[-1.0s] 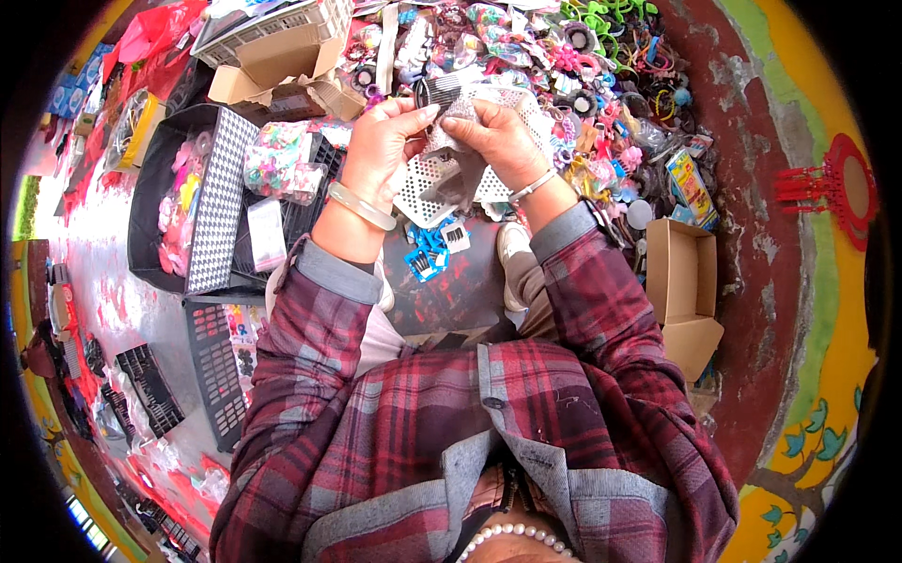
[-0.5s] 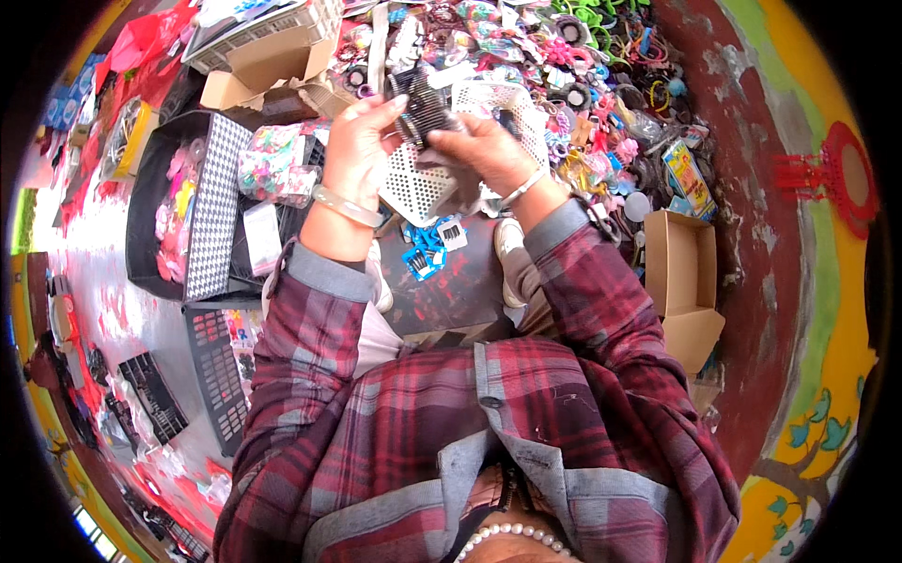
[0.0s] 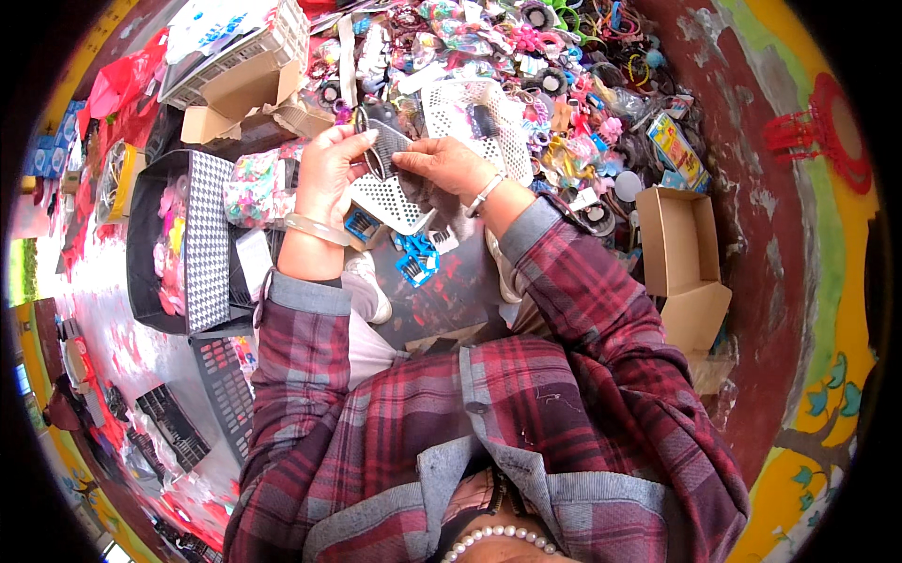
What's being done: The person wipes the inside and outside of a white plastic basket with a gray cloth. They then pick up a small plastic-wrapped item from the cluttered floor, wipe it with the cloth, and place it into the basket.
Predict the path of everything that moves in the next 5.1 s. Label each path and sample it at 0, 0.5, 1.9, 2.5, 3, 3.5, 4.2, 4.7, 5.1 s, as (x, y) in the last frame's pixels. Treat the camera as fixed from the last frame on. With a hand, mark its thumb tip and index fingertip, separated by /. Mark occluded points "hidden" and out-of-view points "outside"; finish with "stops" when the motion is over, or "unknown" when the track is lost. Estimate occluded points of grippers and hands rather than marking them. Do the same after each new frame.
gray cloth: (434, 194) (422, 163) (330, 187) (344, 170) (354, 171) (379, 211) (337, 232) (325, 209) (370, 198)
black hair comb: (381, 145) (457, 45) (476, 114) (485, 121) stops
hair comb in clear plastic wrap: hidden hidden hidden hidden hidden (409, 86) (364, 161) (337, 130) (371, 132)
left hand: (366, 131)/(366, 129) (411, 161)/(417, 151) (319, 188)/(322, 178) (347, 185)/(347, 187) (354, 161)/(351, 191) (378, 173)/(376, 177) (354, 167)/(357, 180) (331, 142)/(337, 150) (355, 132)/(362, 136)
right hand: (395, 159)/(395, 160) (479, 59)/(462, 59) (452, 123)/(457, 134) (402, 124)/(404, 121) (400, 91)/(400, 90) (414, 77)/(414, 52) (374, 168)/(378, 130) (424, 234)/(418, 234) (399, 202)/(399, 188)

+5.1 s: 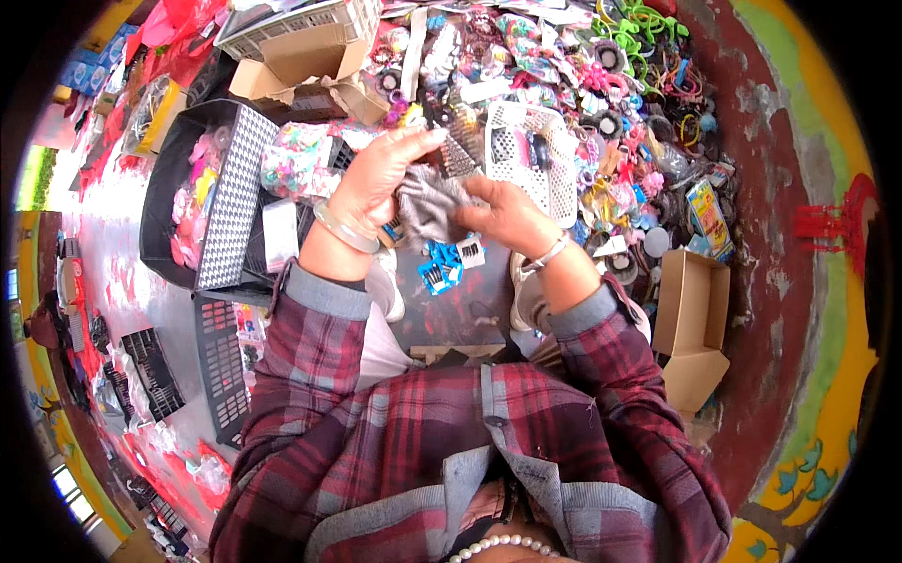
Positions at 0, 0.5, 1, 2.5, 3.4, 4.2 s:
gray cloth: (431, 204) (530, 165) (470, 199) (482, 182) (460, 189) (440, 182)
hair comb in clear plastic wrap: (451, 138) (417, 143) (463, 141) hidden (432, 134) (422, 152)
left hand: (435, 134)/(441, 140) (411, 137)/(416, 129) (459, 177)/(477, 157) (471, 190)/(468, 201) (434, 154)/(425, 167) (421, 171)/(436, 133)
right hand: (458, 215)/(458, 200) (600, 129)/(531, 109) (464, 161)/(460, 148) (477, 146)/(471, 139) (443, 157)/(444, 149) (472, 131)/(441, 138)

